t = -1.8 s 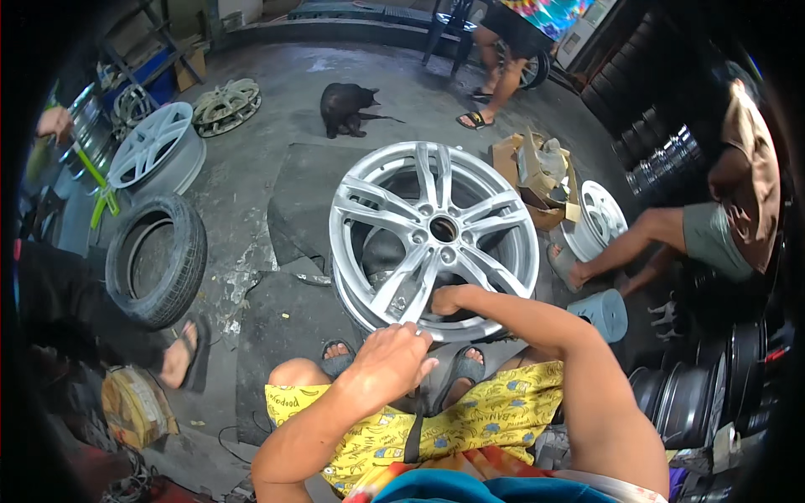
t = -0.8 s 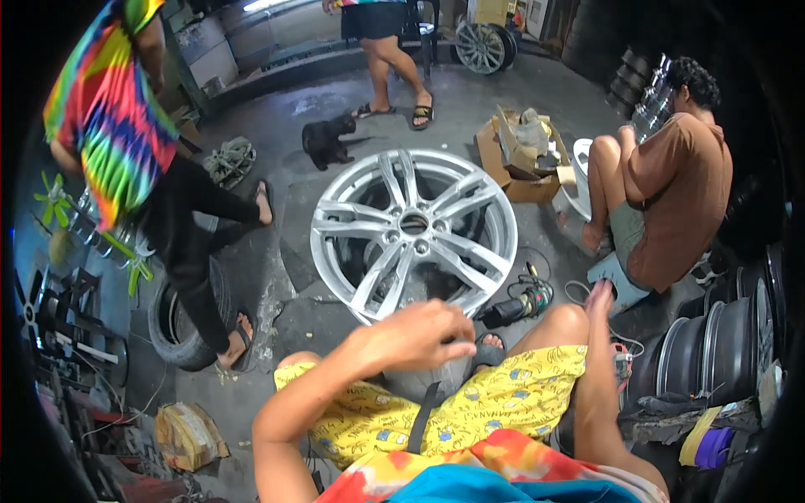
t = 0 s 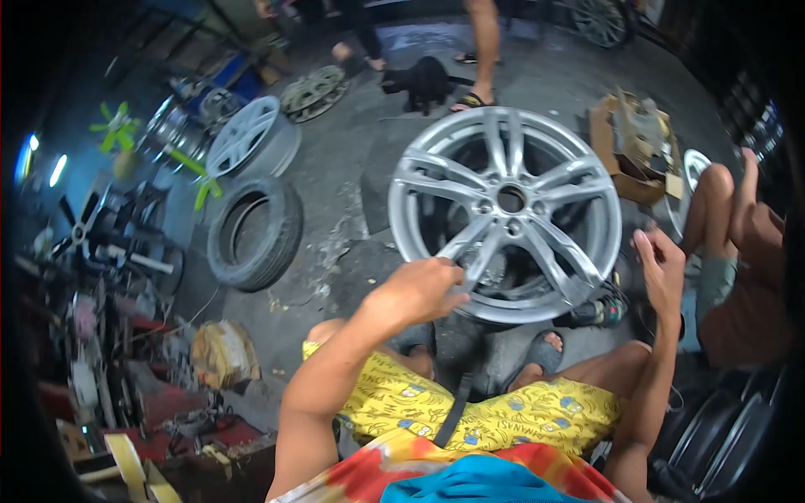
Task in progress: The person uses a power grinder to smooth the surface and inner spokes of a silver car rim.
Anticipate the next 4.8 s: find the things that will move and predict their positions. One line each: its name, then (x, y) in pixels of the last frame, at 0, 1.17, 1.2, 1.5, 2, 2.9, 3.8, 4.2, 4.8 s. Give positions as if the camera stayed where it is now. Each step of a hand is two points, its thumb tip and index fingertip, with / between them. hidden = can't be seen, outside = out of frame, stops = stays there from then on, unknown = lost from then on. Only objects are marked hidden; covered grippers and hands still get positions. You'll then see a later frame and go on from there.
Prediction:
small gray sandpaper piece: hidden (596, 262) (595, 263) (589, 265) (587, 266) (581, 277) (580, 281) stops
left hand: (462, 296)/(457, 284) (474, 307)/(459, 293) (475, 306)/(460, 293) (476, 304)/(461, 292) (473, 305)/(457, 294) (473, 309)/(458, 297) (485, 316)/(470, 305) (471, 319)/(464, 299) (467, 313)/(459, 297)
right hand: (637, 232)/(638, 245) (601, 238)/(610, 252) (601, 239)/(610, 252) (594, 235)/(604, 247) (592, 238)/(602, 248) (590, 254)/(598, 259) (592, 252)/(599, 259) (594, 257)/(601, 259) (598, 265)/(604, 265)

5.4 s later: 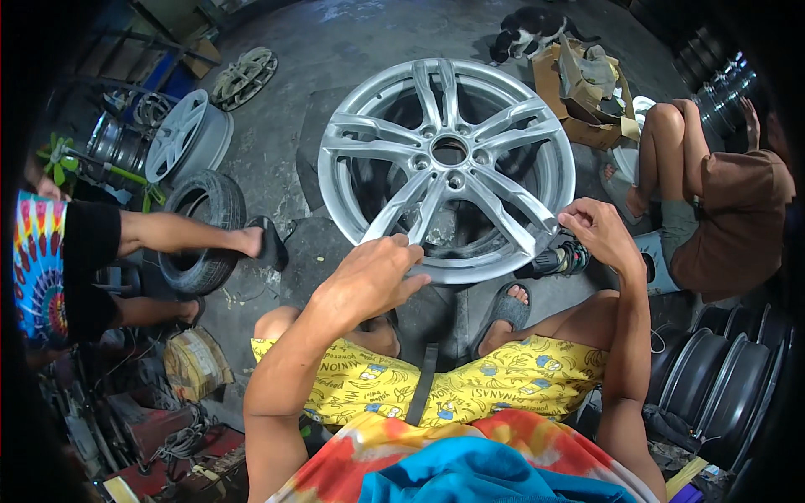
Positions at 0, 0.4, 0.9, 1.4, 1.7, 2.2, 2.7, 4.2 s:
left hand: (424, 276)/(414, 262) (424, 279)/(414, 264) (423, 280)/(415, 263) (422, 279)/(412, 263) (417, 254)/(408, 242) (404, 247)/(396, 237) (399, 270)/(388, 256) (385, 218)/(378, 223)
right hand: (565, 216)/(569, 213) (563, 217)/(568, 218) (562, 216)/(568, 215) (561, 217)/(567, 217) (563, 217)/(569, 217) (564, 218)/(568, 215) (562, 218)/(567, 216) (558, 263)/(555, 279)

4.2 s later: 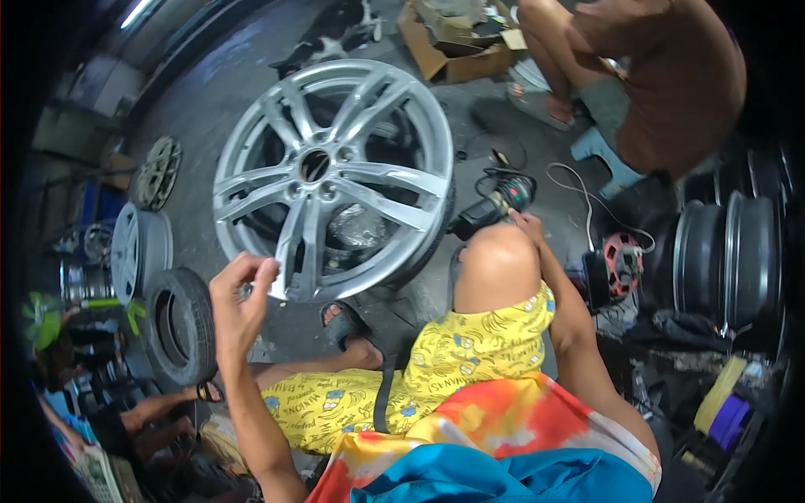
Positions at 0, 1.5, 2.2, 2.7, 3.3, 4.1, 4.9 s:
green and black corded power grinder: (496, 206) (580, 159) (312, 136) (351, 150) (414, 175) (409, 137) (373, 167)
left hand: (270, 263)/(269, 268) (272, 248)/(282, 265) (175, 216)/(209, 179) (268, 205)/(260, 216) (239, 189)/(234, 191) (361, 261)/(343, 229) (188, 209)/(213, 203)
right hand: (507, 206)/(513, 222) (547, 187)/(601, 168) (348, 193)/(375, 90) (361, 202)/(383, 114) (422, 218)/(438, 138) (397, 209)/(427, 126) (387, 214)/(400, 136)

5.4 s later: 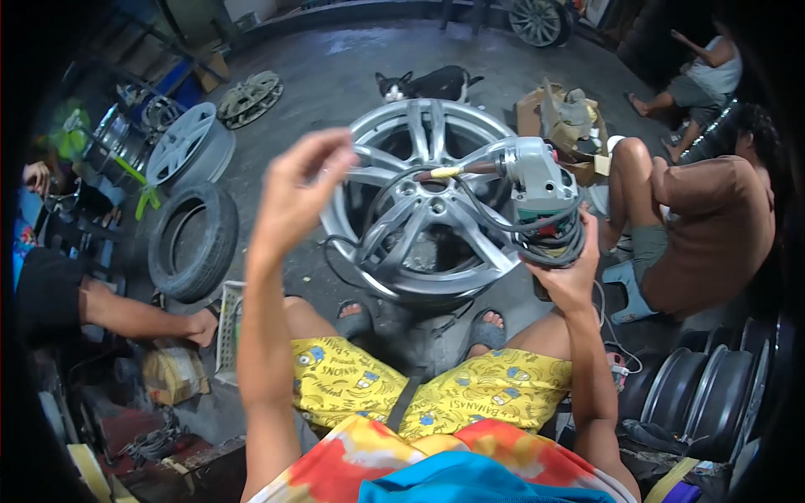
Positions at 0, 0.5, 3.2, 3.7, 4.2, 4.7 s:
green and black corded power grinder: (545, 211) (576, 210) (575, 209) (564, 198) (569, 198) (501, 243)
right hand: (521, 251)/(565, 206) (545, 244)/(590, 212) (538, 241)/(586, 210) (526, 238)/(572, 204) (539, 229)/(582, 203) (496, 294)/(517, 238)

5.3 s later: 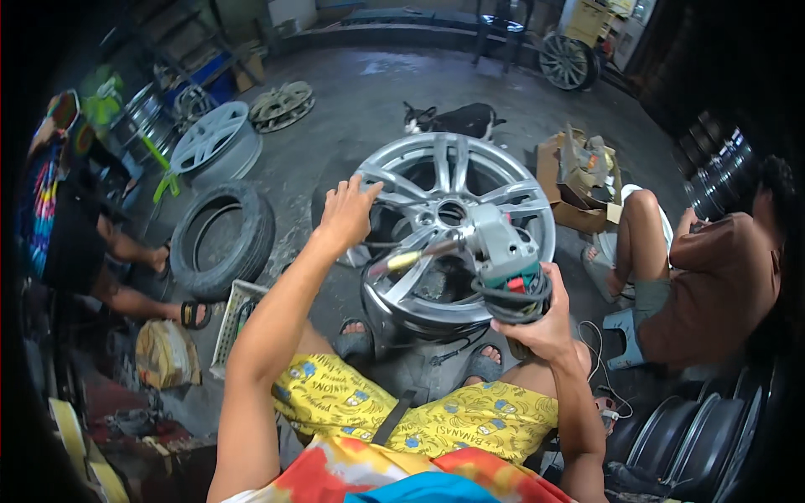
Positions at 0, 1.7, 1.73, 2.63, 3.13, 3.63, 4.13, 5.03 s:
green and black corded power grinder: (511, 273) (508, 253) (500, 253) (545, 233) (488, 221) (411, 173) (392, 181) (375, 185)
left hand: (364, 211)/(377, 186) (471, 208)/(474, 192) (466, 197)/(469, 181) (442, 232)/(425, 248) (517, 232)/(506, 215) (451, 179)/(429, 142) (429, 190)/(410, 147) (320, 137)/(382, 129)
right hand: (493, 321)/(525, 270) (507, 289)/(542, 245) (504, 295)/(537, 247) (510, 266)/(565, 225) (472, 271)/(523, 213) (463, 234)/(477, 223) (450, 203)/(445, 220) (466, 224)/(464, 242)

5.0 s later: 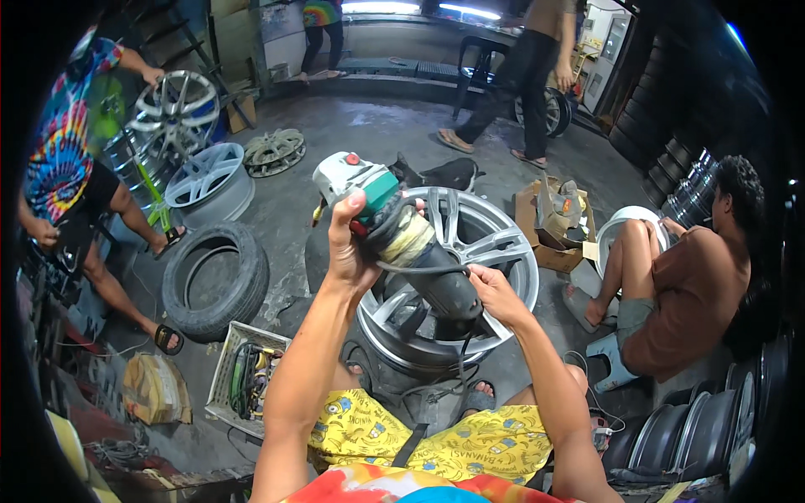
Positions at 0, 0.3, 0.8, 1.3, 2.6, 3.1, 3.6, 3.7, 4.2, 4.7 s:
green and black corded power grinder: (400, 235) (401, 223) (364, 215) (319, 210) (431, 227) (313, 239) (333, 250) (335, 253) (334, 249) (312, 246)
left hand: (358, 191)/(402, 187) (385, 203)/(410, 183) (330, 184)/(360, 174) (269, 177)/(295, 162) (471, 263)/(464, 235) (317, 230)/(344, 226) (358, 261)/(355, 235) (364, 267)/(356, 238) (358, 248)/(361, 230) (307, 227)/(338, 226)
right hand: (462, 268)/(460, 285) (426, 308)/(420, 325) (571, 268)/(564, 280) (586, 313)/(584, 324) (427, 301)/(438, 250) (528, 375)/(529, 379) (451, 394)/(451, 392) (447, 396)/(446, 394) (443, 404)/(445, 398) (436, 415)/(439, 409)

